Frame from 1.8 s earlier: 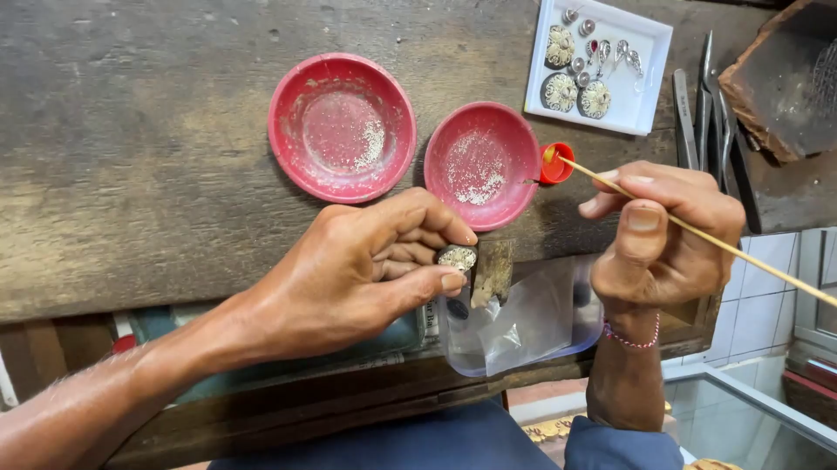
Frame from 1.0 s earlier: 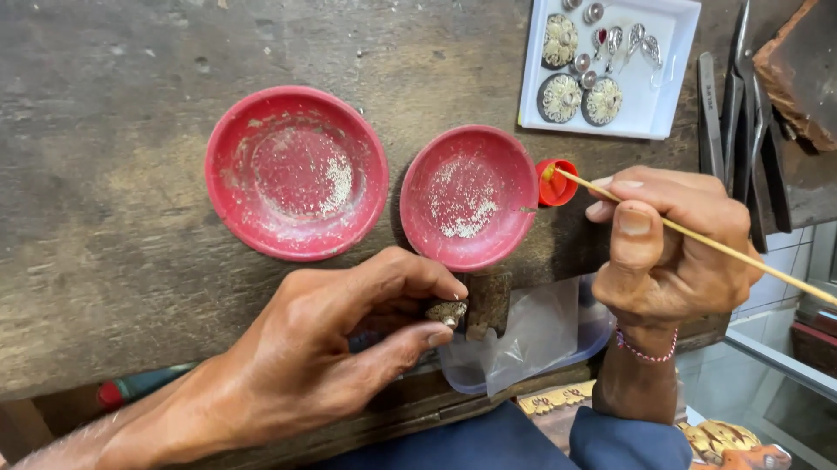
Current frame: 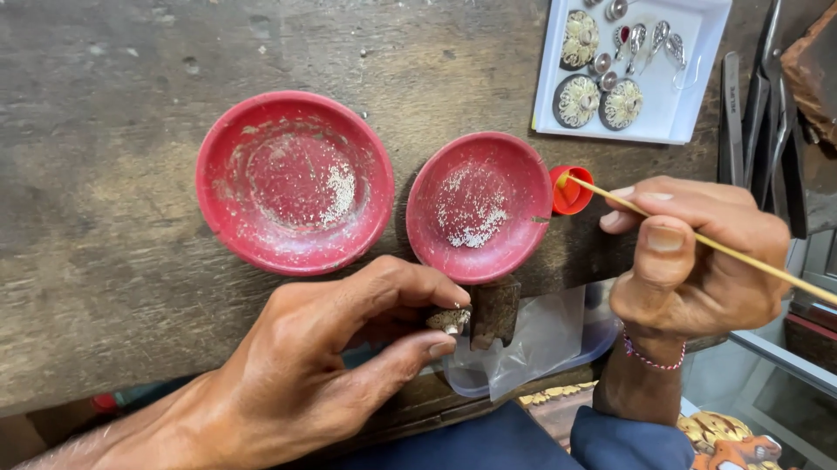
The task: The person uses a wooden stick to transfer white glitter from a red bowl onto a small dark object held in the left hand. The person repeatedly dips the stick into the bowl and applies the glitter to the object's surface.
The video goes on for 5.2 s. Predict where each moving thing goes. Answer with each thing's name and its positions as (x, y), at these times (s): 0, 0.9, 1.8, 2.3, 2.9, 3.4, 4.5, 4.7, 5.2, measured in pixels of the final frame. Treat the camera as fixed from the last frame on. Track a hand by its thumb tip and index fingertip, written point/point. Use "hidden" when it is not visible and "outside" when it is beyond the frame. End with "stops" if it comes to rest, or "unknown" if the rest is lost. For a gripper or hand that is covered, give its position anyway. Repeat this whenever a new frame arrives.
thin wooden stick: (706, 240) (604, 356) (604, 339) (611, 345) (613, 275) (564, 268) (528, 278) (419, 296) (457, 262)
small dark filigree ornament: (449, 320) (433, 326) (437, 325) (437, 332) (437, 328) (408, 342) (392, 362) (386, 366) (393, 369)
left hand: (448, 349)/(460, 302) (438, 349)/(445, 306) (439, 350)/(443, 308) (441, 351)/(448, 312) (436, 347)/(446, 311) (407, 363)/(416, 333) (380, 375)/(399, 362) (387, 373)/(385, 365) (387, 379)/(403, 364)
right hand: (665, 214)/(663, 202) (591, 368)/(577, 319) (576, 330)/(556, 302) (577, 342)/(553, 307) (601, 271)/(597, 246) (579, 289)/(593, 254) (480, 232)/(444, 178) (377, 242)/(347, 198) (473, 346)/(458, 192)

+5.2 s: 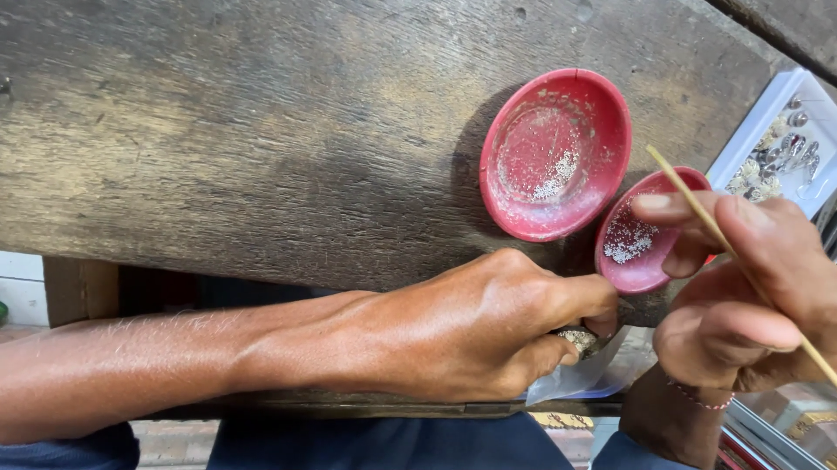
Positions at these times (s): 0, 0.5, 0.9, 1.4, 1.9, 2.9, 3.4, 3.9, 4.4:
thin wooden stick: (743, 264) (714, 286) (710, 284) (709, 274) (707, 279) (705, 283) (701, 285) stops
right hand: (774, 335)/(741, 206) (706, 248)/(680, 237) (681, 258)/(668, 233) (691, 252)/(676, 231) (681, 253)/(670, 233) (672, 254)/(660, 232) (667, 260)/(659, 236) (681, 256)/(663, 234) (678, 260)/(659, 239)

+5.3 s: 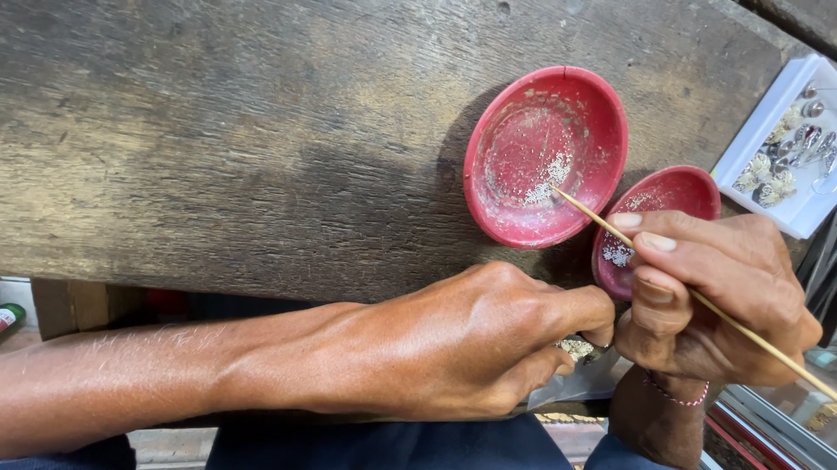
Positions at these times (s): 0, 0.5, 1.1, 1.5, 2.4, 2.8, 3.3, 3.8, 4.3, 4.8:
thin wooden stick: (696, 294) (698, 291) (791, 316) (772, 379) (762, 366) (763, 366) (760, 366) (765, 367) (768, 330) (749, 318)
small dark filigree ornament: (575, 347) (575, 347) (607, 345) (620, 322) (623, 320) (622, 320) (623, 319) (625, 322) (621, 330) (621, 323)
left hand: (552, 364)/(577, 348) (553, 366)/(583, 349) (601, 365)/(633, 337) (613, 357)/(637, 307) (618, 353)/(639, 301) (618, 350)/(636, 302) (617, 350)/(638, 304) (619, 354)/(643, 305) (610, 355)/(640, 316) (611, 341)/(640, 312)
right hand: (665, 265)/(654, 241) (670, 266)/(653, 238) (804, 324)/(777, 285) (777, 383)/(760, 355) (760, 358)/(740, 338) (764, 359)/(740, 338) (763, 360)/(746, 341) (775, 365)/(764, 347) (764, 313)/(750, 294) (742, 300)/(728, 286)

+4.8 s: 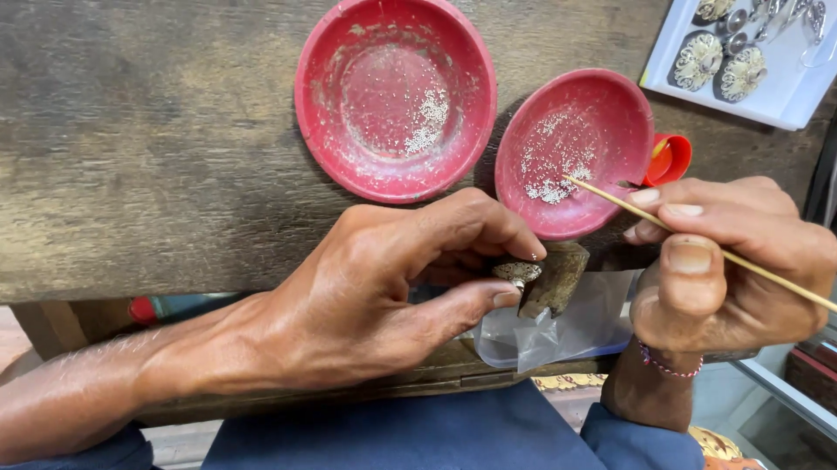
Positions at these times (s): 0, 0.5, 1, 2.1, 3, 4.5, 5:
thin wooden stick: (704, 243) (701, 243) (697, 240) (699, 243) (727, 263) (699, 271) (726, 255)
left hand: (511, 293)/(533, 257) (510, 289)/(533, 248) (511, 288)/(532, 244) (513, 283)/(531, 238) (512, 300)/(526, 253) (512, 300)/(525, 255) (519, 302)/(520, 256)
right hand: (690, 224)/(680, 211) (686, 228)/(678, 214) (687, 224)/(674, 210) (680, 223)/(670, 208) (760, 259)/(717, 241) (711, 261)/(674, 245) (771, 268)/(727, 232)

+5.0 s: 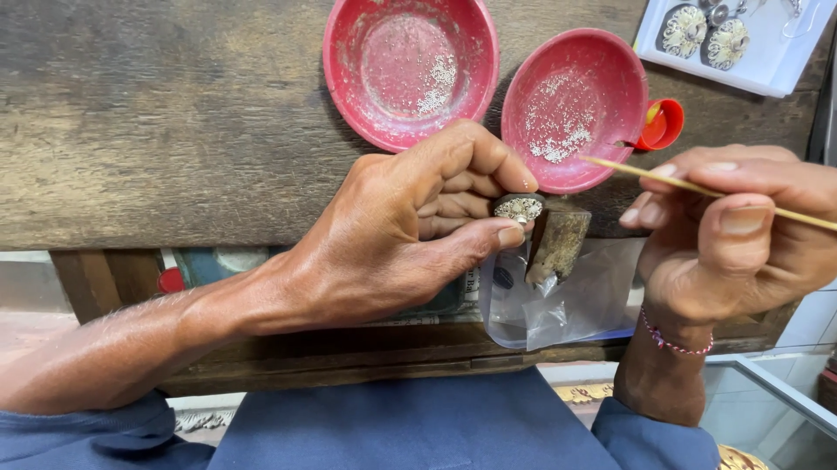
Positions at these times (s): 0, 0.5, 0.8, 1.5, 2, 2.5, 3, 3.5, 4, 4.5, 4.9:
thin wooden stick: (713, 193) (811, 166) (836, 169) (816, 174) (817, 163) (705, 254) (689, 269) (686, 273) (685, 273) (681, 234) (781, 201)
small dark filigree ornament: (518, 209) (524, 204) (528, 199) (528, 196) (524, 195) (516, 200) (517, 202) (517, 202) (516, 203) (519, 206) (524, 207)
left hand: (519, 239)/(519, 195) (525, 242)/(525, 184) (521, 233)/(527, 179) (519, 229)/(527, 177) (516, 227)/(525, 175) (518, 228)/(515, 181) (516, 231)/(515, 181) (517, 232)/(516, 182) (516, 231)/(518, 183) (518, 233)/(524, 188) (525, 236)/(535, 188)
right hand: (752, 193)/(715, 177) (831, 143)/(796, 141) (821, 139)/(797, 139) (775, 133)/(764, 137) (833, 147)/(796, 138) (709, 258)/(689, 236) (664, 252)/(657, 232) (658, 251)/(638, 234) (660, 253)/(645, 239) (681, 222)/(651, 207) (813, 186)/(768, 171)

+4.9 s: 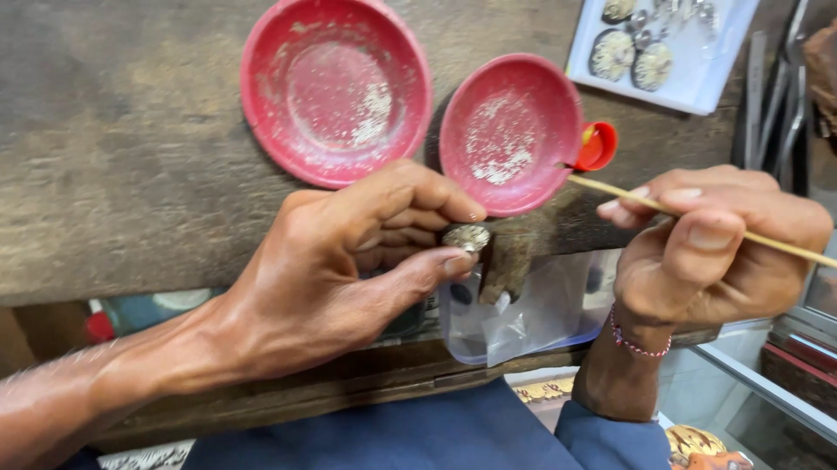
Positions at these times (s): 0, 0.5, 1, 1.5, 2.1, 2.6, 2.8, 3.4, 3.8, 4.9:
thin wooden stick: (706, 222) (728, 183) (722, 182) (725, 184) (624, 247) (621, 243) (619, 243) (620, 229) (623, 232) (646, 233)
right hand: (731, 210)/(694, 190) (722, 155)/(700, 161) (702, 152)/(687, 152) (741, 170)/(718, 173) (635, 237)/(607, 226) (623, 226)/(599, 216) (626, 226)/(601, 215) (633, 211)/(608, 205) (643, 212)/(609, 207) (623, 193)/(610, 163)

